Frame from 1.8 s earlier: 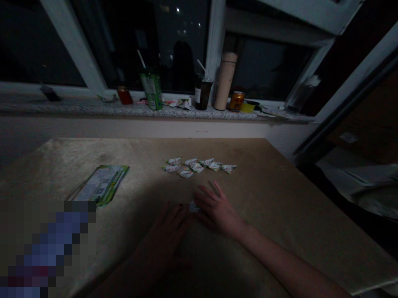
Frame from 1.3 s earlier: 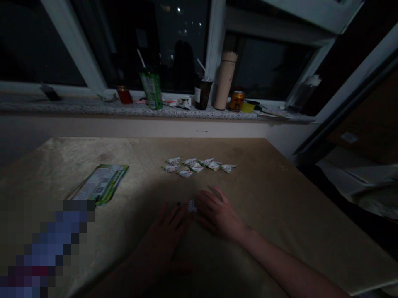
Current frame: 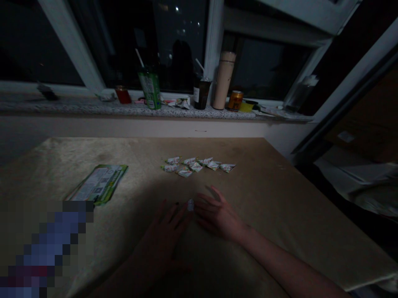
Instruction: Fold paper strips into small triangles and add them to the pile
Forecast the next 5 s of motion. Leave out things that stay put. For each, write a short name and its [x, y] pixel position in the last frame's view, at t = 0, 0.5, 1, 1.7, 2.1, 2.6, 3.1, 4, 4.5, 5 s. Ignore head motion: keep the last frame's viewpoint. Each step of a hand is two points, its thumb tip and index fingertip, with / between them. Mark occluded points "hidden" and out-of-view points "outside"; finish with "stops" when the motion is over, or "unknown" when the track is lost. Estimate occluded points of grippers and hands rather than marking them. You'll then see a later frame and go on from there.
small folded green-and-white paper: [190, 205] [191, 205] [191, 204] [192, 203] [192, 202] [193, 204] [194, 205] [196, 204] [196, 208] [196, 215]
left hand: [190, 270]/[194, 215] [193, 263]/[194, 213] [197, 247]/[193, 209] [195, 255]/[193, 208] [201, 256]/[194, 207] [203, 238]/[195, 202] [201, 234]/[194, 202] [189, 206]/[192, 197] [191, 209]/[195, 203] [193, 209]/[196, 205]
right hand: [199, 220]/[192, 212] [198, 220]/[191, 213] [195, 225]/[187, 217] [193, 225]/[188, 217] [193, 226]/[188, 215] [193, 223]/[190, 220] [193, 222]/[189, 219] [198, 210]/[195, 200] [198, 203]/[195, 208] [199, 207]/[194, 209]

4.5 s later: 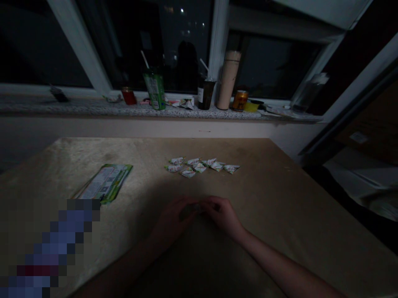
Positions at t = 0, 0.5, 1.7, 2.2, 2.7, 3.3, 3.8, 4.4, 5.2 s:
small folded green-and-white paper: [199, 209] [199, 216] [198, 208] [199, 198] [199, 197] [199, 196] [191, 203] [194, 207] [199, 207]
left hand: [194, 210]/[198, 204] [196, 210]/[199, 206] [194, 203]/[194, 206] [189, 197]/[188, 202] [190, 196]/[187, 202] [188, 194]/[186, 201] [194, 203]/[196, 200] [195, 206]/[196, 211] [199, 214]/[193, 231]
right hand: [201, 204]/[198, 209] [202, 208]/[197, 210] [204, 202]/[204, 203] [210, 194]/[213, 197] [211, 193]/[213, 195] [212, 190]/[212, 194] [205, 198]/[208, 200] [197, 208]/[202, 216] [199, 210]/[201, 222]

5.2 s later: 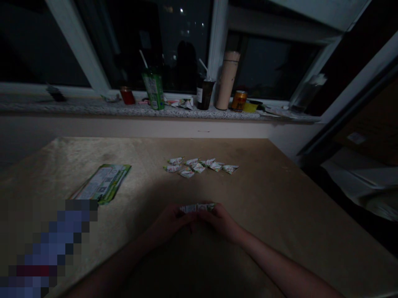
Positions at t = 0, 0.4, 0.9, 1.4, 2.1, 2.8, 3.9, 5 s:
left hand: [197, 215]/[191, 231] [197, 215]/[192, 234] [199, 220]/[194, 233] [195, 212]/[190, 228] [192, 205]/[188, 221] [195, 212]/[192, 225] [185, 198]/[194, 204] [191, 201]/[197, 198]
right hand: [198, 210]/[200, 223] [198, 209]/[202, 224] [197, 208]/[199, 224] [199, 207]/[203, 220] [201, 207]/[201, 220] [201, 209]/[202, 224] [206, 197]/[203, 212] [203, 200]/[197, 197]

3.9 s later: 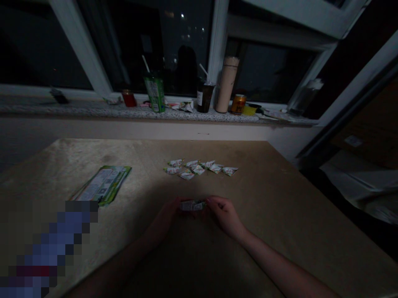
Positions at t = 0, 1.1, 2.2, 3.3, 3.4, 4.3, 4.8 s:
small folded green-and-white paper: [193, 205] [195, 205] [196, 205] [184, 188] [180, 183] [168, 176] [170, 177]
left hand: [185, 200]/[194, 206] [191, 202]/[197, 200] [188, 201]/[192, 198] [174, 191]/[176, 186] [170, 189]/[173, 183] [161, 180]/[164, 175] [163, 181]/[166, 176]
right hand: [206, 199]/[203, 213] [203, 202]/[197, 199] [203, 202]/[203, 198] [195, 185]/[194, 186] [191, 180]/[191, 182] [178, 169]/[178, 173] [179, 171]/[180, 174]

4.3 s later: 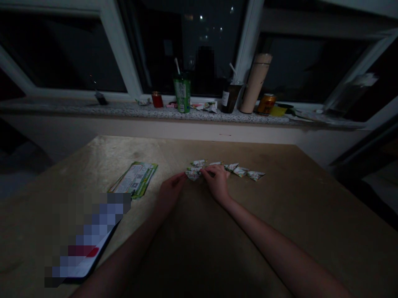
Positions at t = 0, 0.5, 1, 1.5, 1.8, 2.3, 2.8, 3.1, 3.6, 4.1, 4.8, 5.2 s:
green-and-white printed paper sheet: [135, 179] [135, 179] [135, 179] [135, 179] [135, 179] [135, 179] [139, 176] [140, 179] [140, 179] [141, 178] [156, 183] [172, 194]
left hand: [186, 177]/[188, 173] [187, 179]/[190, 174] [188, 179]/[190, 174] [188, 180]/[189, 174] [187, 180]/[188, 173] [178, 182]/[179, 175] [147, 183]/[143, 175] [142, 187]/[137, 179] [140, 192]/[139, 186] [143, 186]/[137, 183] [165, 203]/[157, 178] [177, 223]/[174, 191]
right hand: [203, 169]/[201, 173] [203, 171]/[203, 173] [203, 171]/[204, 173] [203, 170]/[204, 173] [204, 170]/[204, 171] [200, 173]/[199, 174] [173, 187]/[170, 183] [150, 197]/[149, 180] [137, 203]/[139, 184] [143, 195]/[142, 189] [163, 198]/[158, 194] [181, 212]/[174, 207]

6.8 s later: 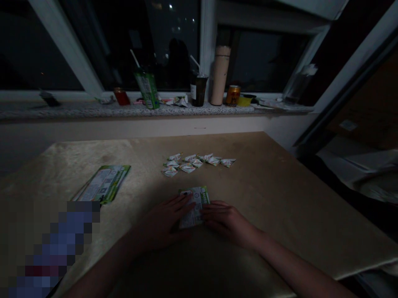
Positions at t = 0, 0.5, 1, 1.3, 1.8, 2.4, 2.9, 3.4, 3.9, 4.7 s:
green-and-white printed paper sheet: [193, 207] [192, 204] [194, 198] stops
left hand: [189, 237]/[196, 203] [188, 234]/[194, 200] [190, 215]/[191, 188] [203, 235]/[202, 203] [201, 232]/[201, 202] [201, 232]/[202, 202] [202, 235]/[202, 202] [201, 236]/[201, 202] [202, 246]/[201, 211] [203, 253]/[201, 211]
right hand: [207, 226]/[198, 223] [201, 196]/[203, 204] [200, 188]/[201, 194] [200, 189]/[200, 192] [201, 188]/[199, 191] [202, 188]/[199, 191] [202, 191]/[200, 184] [207, 219]/[199, 210] stops

